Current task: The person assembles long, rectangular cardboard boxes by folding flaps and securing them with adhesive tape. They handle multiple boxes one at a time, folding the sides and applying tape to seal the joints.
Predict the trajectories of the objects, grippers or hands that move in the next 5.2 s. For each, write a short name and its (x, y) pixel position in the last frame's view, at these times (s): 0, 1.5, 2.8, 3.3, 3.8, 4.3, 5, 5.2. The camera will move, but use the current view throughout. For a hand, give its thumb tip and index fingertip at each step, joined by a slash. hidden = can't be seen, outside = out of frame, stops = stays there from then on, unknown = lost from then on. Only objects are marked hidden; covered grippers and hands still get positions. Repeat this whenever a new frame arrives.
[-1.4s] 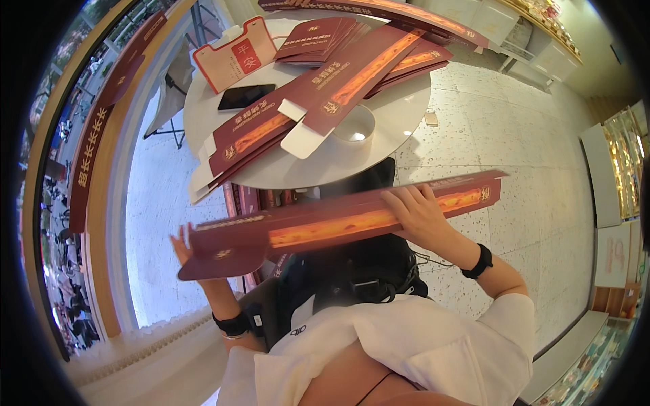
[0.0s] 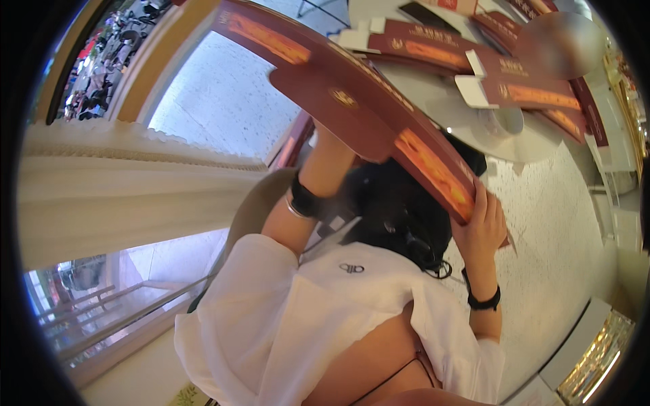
long maroon cardboard box: (371, 117) (345, 76) hidden hidden hidden hidden hidden hidden
long maroon cardboard box: (533, 91) (533, 91) (512, 37) (580, 83) (493, 250) (392, 149) (383, 98) (401, 70)
left hand: (340, 71)/(351, 52) (294, 87)/(299, 81) (449, 102)/(445, 56) (346, 220)/outside (226, 277)/(335, 10) (265, 149)/(306, 48) (315, 98)/(300, 48) (376, 110)/(350, 33)
right hand: (459, 208)/(479, 180) (355, 66)/(361, 66) (548, 66)/(551, 38) (452, 75)/(461, 3) (565, 257)/(580, 247) (410, 235)/(456, 118) (395, 181)/(427, 80) (412, 150)/(444, 58)

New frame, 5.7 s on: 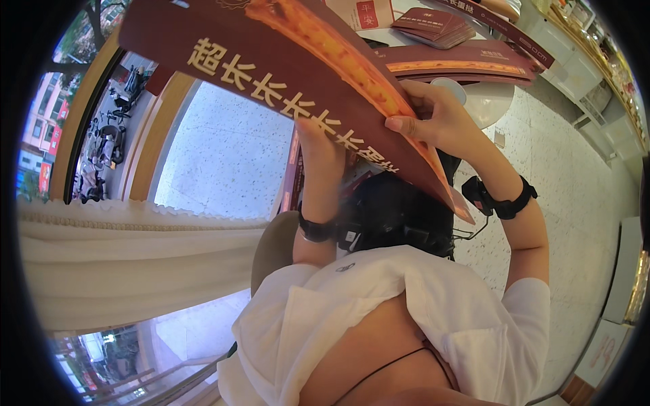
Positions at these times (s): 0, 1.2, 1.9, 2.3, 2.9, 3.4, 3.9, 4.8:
long maroon cardboard box: (350, 101) (367, 84) (347, 77) (346, 111) (374, 132) (365, 123) (338, 106) (439, 35)
left hand: (292, 112)/(303, 83) (325, 86)/(335, 73) (336, 102)/(326, 71) (270, 113)/(271, 85) (239, 133)/(244, 106) (253, 128)/(257, 103) (277, 108)/(285, 84) (450, 124)/(398, 56)
right hand: (387, 126)/(382, 95) (429, 138)/(418, 103) (433, 152)/(426, 108) (454, 146)/(450, 105) (519, 136)/(497, 130) (492, 136)/(484, 130) (496, 149)/(493, 144) (464, 69)/(448, 46)

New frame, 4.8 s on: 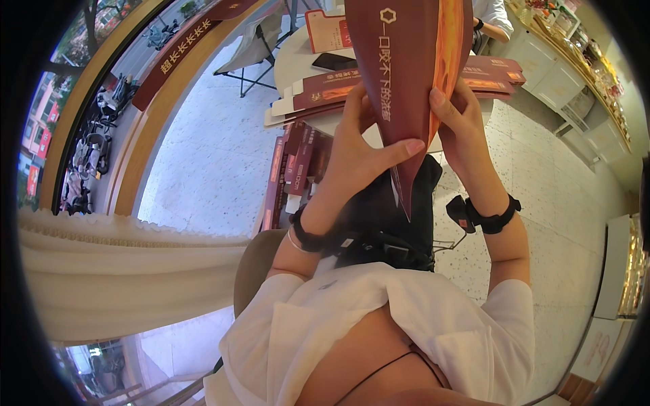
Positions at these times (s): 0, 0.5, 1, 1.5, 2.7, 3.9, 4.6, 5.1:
long maroon cardboard box: (411, 56) (531, 65) (541, 162) (534, 171) (484, 196) (493, 203) (525, 204) (516, 212)
left hand: (421, 145)/(372, 78) (390, 145)/(382, 96) (453, 195)/(469, 186) (455, 187)/(453, 167) (367, 167)/(402, 200) (424, 224)/(426, 217) (441, 210)/(449, 213) (445, 202)/(450, 202)
right hand: (435, 90)/(421, 67) (568, 78)/(549, 56) (574, 171)/(559, 157) (549, 183)/(537, 173) (513, 192)/(504, 192) (519, 205)/(511, 196) (545, 221)/(545, 205) (544, 228)/(541, 207)

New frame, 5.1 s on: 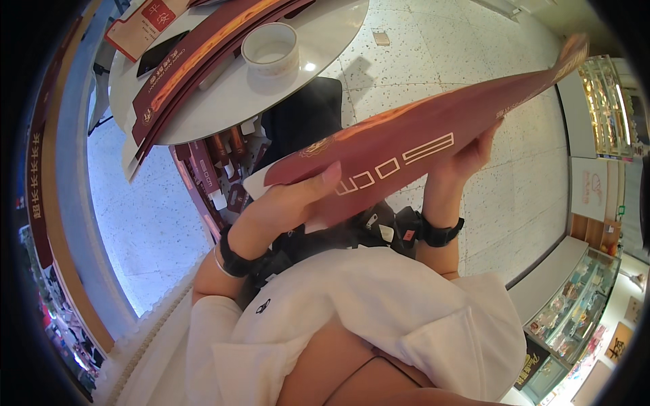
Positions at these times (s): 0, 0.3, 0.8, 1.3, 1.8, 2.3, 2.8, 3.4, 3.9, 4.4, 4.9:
long maroon cardboard box: (452, 122) (501, 100) outside outside (86, 160) (154, 134) (195, 142) (187, 162) (244, 257) (236, 187) (225, 202)
left hand: (337, 166)/(352, 143) (284, 184)/(301, 153) (316, 115)/(319, 93) (271, 137)/(266, 122) (103, 219)/(89, 186) (74, 206)/(72, 190) (116, 197)/(112, 172) (132, 205)/(123, 171) (138, 310)/(136, 316) (129, 224)/(155, 231) (140, 189)/(175, 206)
right hand: (499, 126)/(486, 96) (518, 121)/(511, 98) (498, 32)/outside (304, 71)/(293, 55) (328, 119)/(324, 112) (389, 132)/(390, 127) (369, 142)/(354, 76) (326, 151)/(323, 132) (375, 167)/(346, 153) (314, 131)/(306, 106) (345, 123)/(339, 93)

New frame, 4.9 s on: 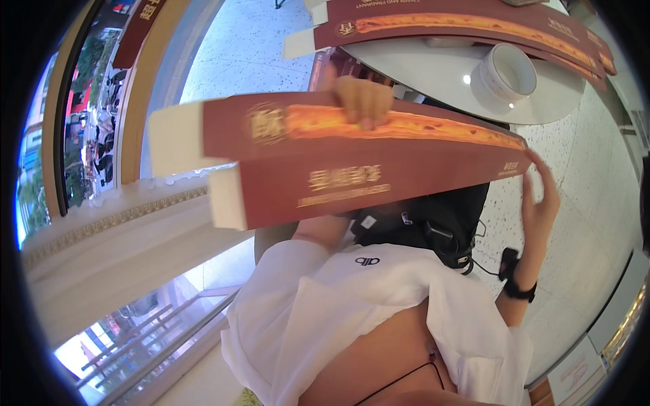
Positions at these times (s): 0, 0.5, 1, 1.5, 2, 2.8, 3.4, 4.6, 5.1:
long maroon cardboard box: (391, 152) (454, 129) (473, 132) (410, 133) (387, 109) (372, 115) (394, 147) (435, 212) (437, 178)
left hand: (318, 68)/(349, 115) (453, 206)/(452, 76) (450, 224)/(477, 70) (248, 113)/(270, 56) (262, 92)/(286, 48) (238, 73)/(267, 34) (252, 98)/(283, 44) (323, 177)/(333, 155) (315, 153)/(315, 128)
right hand: (516, 180)/(530, 154) (457, 176)/(473, 122) (449, 207)/(530, 104) (460, 220)/(492, 153) (452, 205)/(468, 156) (454, 218)/(461, 163) (417, 203)/(443, 133) (446, 238)/(450, 177) (474, 219)/(471, 179)

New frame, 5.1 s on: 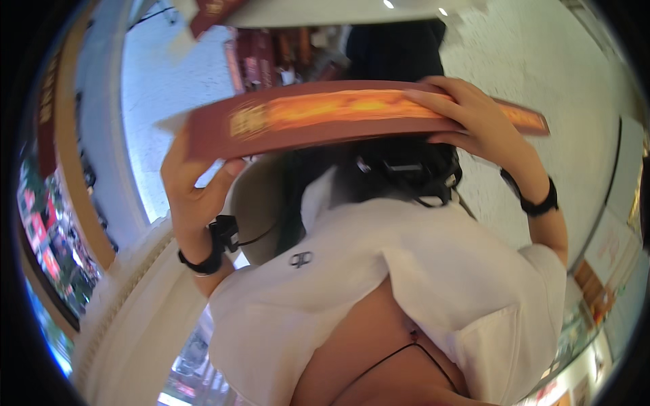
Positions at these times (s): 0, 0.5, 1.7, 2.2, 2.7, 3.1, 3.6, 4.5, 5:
long maroon cardboard box: (371, 112) (382, 27) (539, 53) (534, 57) (528, 45) (522, 17) (508, 26) (391, 102) (365, 78)
roll of clear printed tape: outside outside outside outside outside outside outside (347, 8) (314, 45)
left hand: (223, 161)/(213, 134) (390, 90)/outside (515, 106)/outside (523, 105)/(551, 24) (529, 85)/outside (508, 38)/outside (500, 26)/outside (291, 159)/(296, 116) (328, 64)/(330, 50)
right hand: (440, 135)/(413, 93) (444, 120)/(468, 31) (554, 105)/(553, 44) (550, 104)/(540, 67) (528, 74)/(527, 32) (512, 61)/(547, 14) (506, 79)/(516, 50) (383, 24)/(383, 7) (349, 49)/(353, 28)

